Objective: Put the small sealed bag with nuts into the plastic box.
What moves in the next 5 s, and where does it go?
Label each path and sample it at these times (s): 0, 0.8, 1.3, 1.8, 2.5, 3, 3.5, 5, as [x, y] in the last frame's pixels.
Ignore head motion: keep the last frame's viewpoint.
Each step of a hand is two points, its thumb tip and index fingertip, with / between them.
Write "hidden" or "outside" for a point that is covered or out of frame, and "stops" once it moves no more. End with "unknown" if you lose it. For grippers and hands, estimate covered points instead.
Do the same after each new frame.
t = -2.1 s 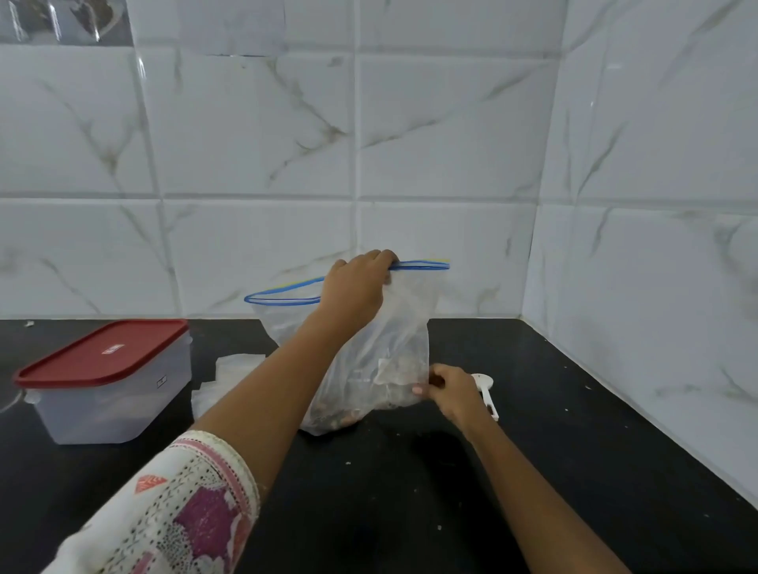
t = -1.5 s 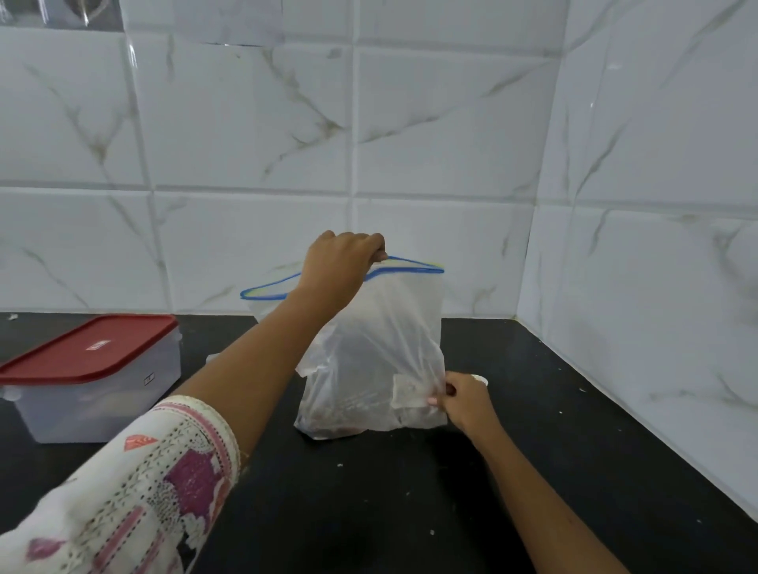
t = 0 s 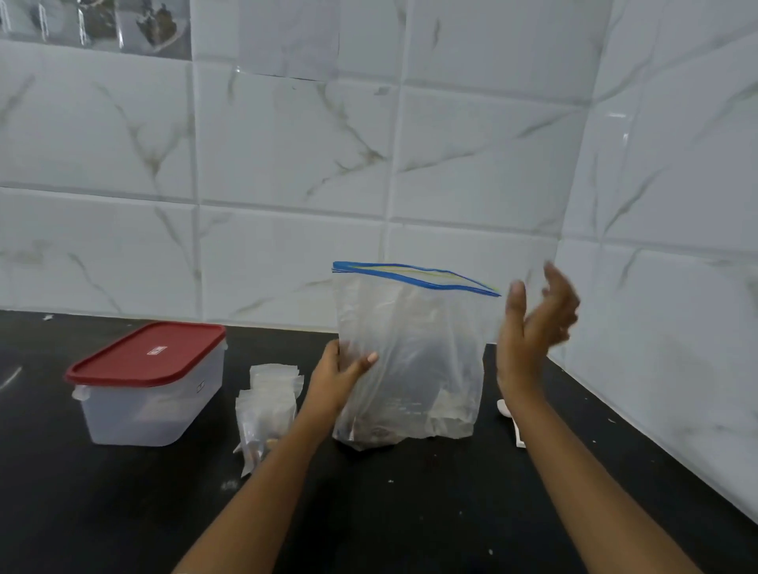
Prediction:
large clear zip bag with blue seal: [411, 357] [413, 391] [413, 374] [410, 375] [403, 380] [403, 373] [403, 385] [408, 402]
left hand: [374, 352]/[355, 341] [364, 329]/[367, 313] [332, 298]/[329, 307] [375, 346]/[351, 303] [353, 321]/[338, 330] [344, 317]/[337, 326] [342, 336]/[324, 331] [393, 384]/[377, 384]
right hand: [512, 280]/[538, 263] [500, 351]/[493, 333] [493, 321]/[502, 314] [468, 334]/[475, 310] [457, 346]/[460, 336] [471, 345]/[469, 347] [461, 344]/[468, 322] [438, 389]/[431, 380]

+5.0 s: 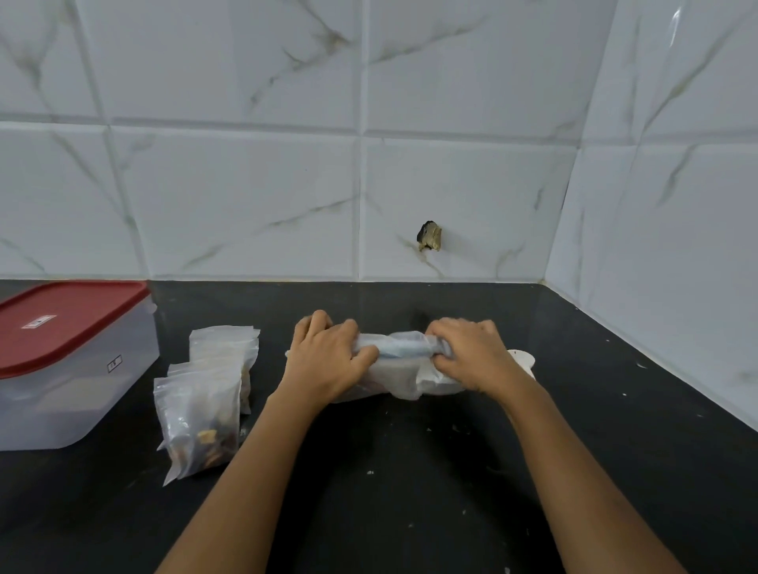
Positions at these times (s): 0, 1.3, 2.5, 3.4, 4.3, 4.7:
large clear zip bag with blue seal: [393, 365] [374, 366] [386, 355] [452, 371] [463, 376] [456, 380]
white plastic spoon: [525, 363] [525, 363] [525, 363] [525, 363] [500, 366] [499, 365]
left hand: [370, 345]/[353, 344] [352, 324]/[343, 333] [370, 364]/[354, 357] [426, 350]/[411, 339] [459, 361]/[441, 335] [424, 360]/[407, 328]
right hand: [431, 345]/[423, 334] [398, 358]/[399, 342] [414, 349]/[414, 317] [451, 347]/[449, 325] [495, 377]/[510, 372] [517, 338]/[519, 345]

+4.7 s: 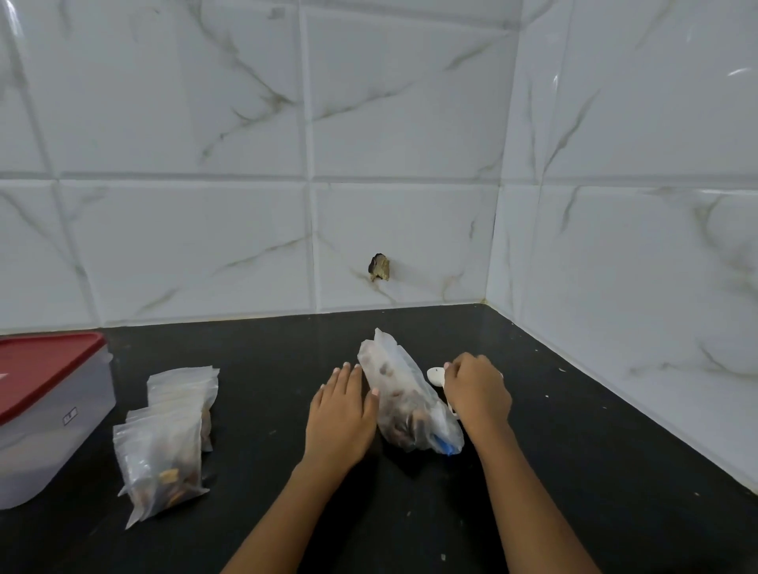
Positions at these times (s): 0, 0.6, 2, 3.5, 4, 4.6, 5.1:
red plastic lid: [30, 369] [30, 369] [46, 399] outside outside outside outside
left hand: [372, 383]/[357, 356] [281, 407]/[249, 354] outside outside outside outside [56, 349]/[59, 306]
right hand: [452, 356]/[456, 361] [347, 368]/[356, 343] [48, 365]/[81, 348] [30, 462]/outside [31, 513]/outside [39, 395]/[26, 386] [140, 349]/[124, 323]

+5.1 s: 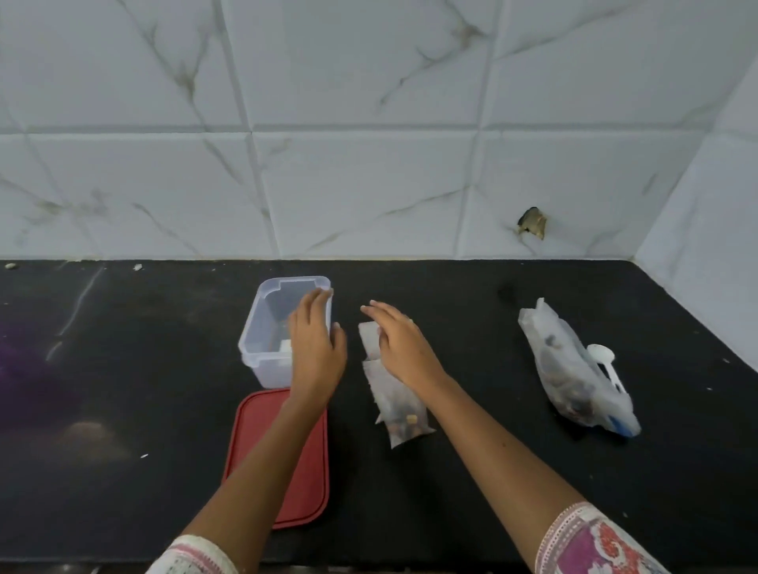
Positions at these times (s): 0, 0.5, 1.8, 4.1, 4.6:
large clear zip bag with blue seal: [573, 373] [573, 373] [535, 344] [290, 308] [294, 319]
left hand: [333, 327]/[325, 291] [510, 351]/[498, 325] [524, 329]/[526, 319] [284, 339]/[279, 332] [288, 348]/[284, 331]
right hand: [383, 328]/[363, 303] [542, 342]/[533, 318] [541, 316]/[530, 328] [290, 315]/[279, 281] [289, 325]/[291, 312]

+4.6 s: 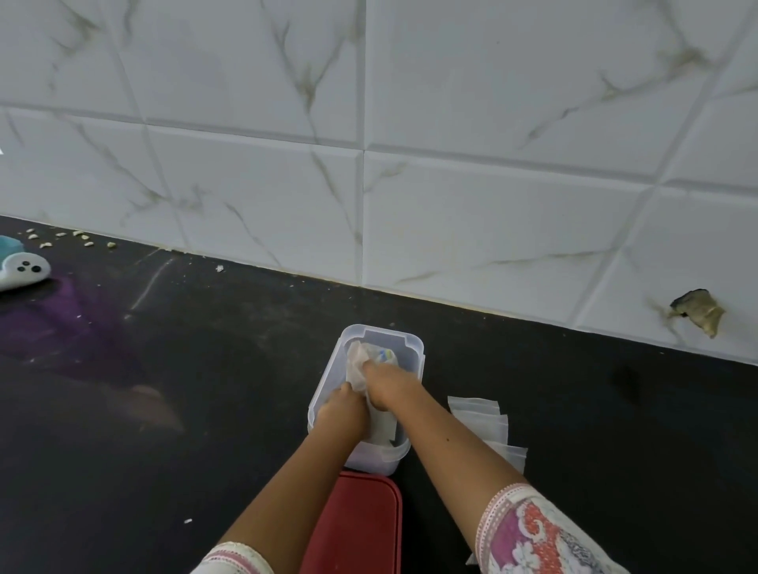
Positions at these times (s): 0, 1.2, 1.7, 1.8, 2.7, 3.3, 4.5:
large clear zip bag with blue seal: [373, 376] [382, 405] stops
bunch of small sealed bags with nuts: [488, 432] [490, 499] [488, 500] [486, 491] [488, 471] [485, 475] [467, 450]
left hand: [361, 412]/[357, 385] [478, 503]/[448, 484] [467, 510]/[465, 514] [463, 498]/[458, 501] [470, 459]/[472, 460] [473, 461]/[470, 456] [441, 436]/[445, 428]
right hand: [368, 389]/[371, 367] [516, 482]/[514, 464] [526, 515]/[525, 521] [522, 503]/[518, 498] [522, 471]/[519, 466] [520, 470]/[519, 469] [483, 434]/[486, 427]

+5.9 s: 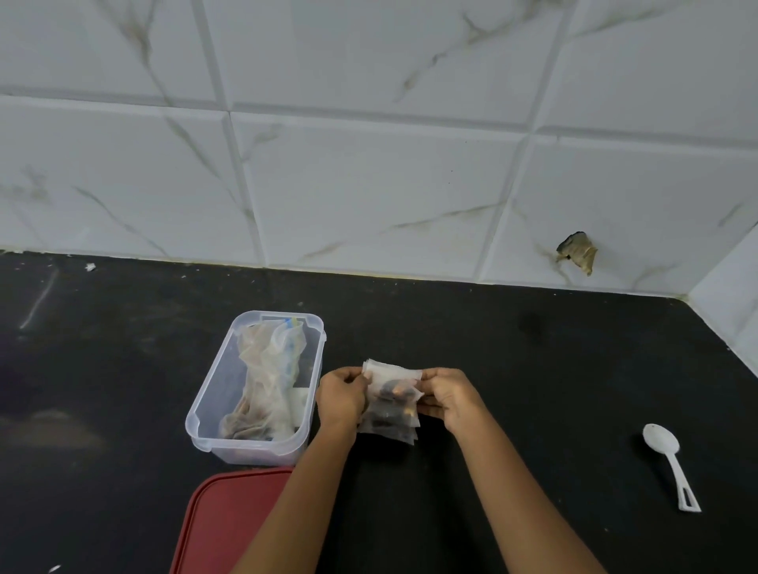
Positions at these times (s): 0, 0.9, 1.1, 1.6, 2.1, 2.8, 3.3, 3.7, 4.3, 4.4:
red plastic lid: [231, 524] [231, 524] [231, 524] [231, 524] [231, 524] [231, 524] outside [217, 504] [265, 365] [265, 365]
bunch of small sealed bags with nuts: [391, 400] [261, 341] [275, 372] [281, 387] [281, 392] [264, 396] [278, 396] [278, 396] hidden hidden
left hand: [364, 372]/[370, 369] [230, 318]/[237, 306] [248, 349]/[251, 341] [276, 381]/[269, 352] [276, 387]/[272, 355] [218, 390]/[219, 359] [184, 522]/[182, 507] [131, 448]/[171, 480] [196, 377]/[194, 367] [198, 374]/[198, 366]
right hand: [408, 386]/[407, 379] [288, 321]/[286, 311] [300, 346]/[299, 332] [303, 347]/[292, 338] [296, 365]/[298, 358] [310, 401]/[287, 400] [308, 530]/[272, 513] [308, 502]/[286, 487] [321, 366]/[312, 362] [322, 362]/[314, 363]

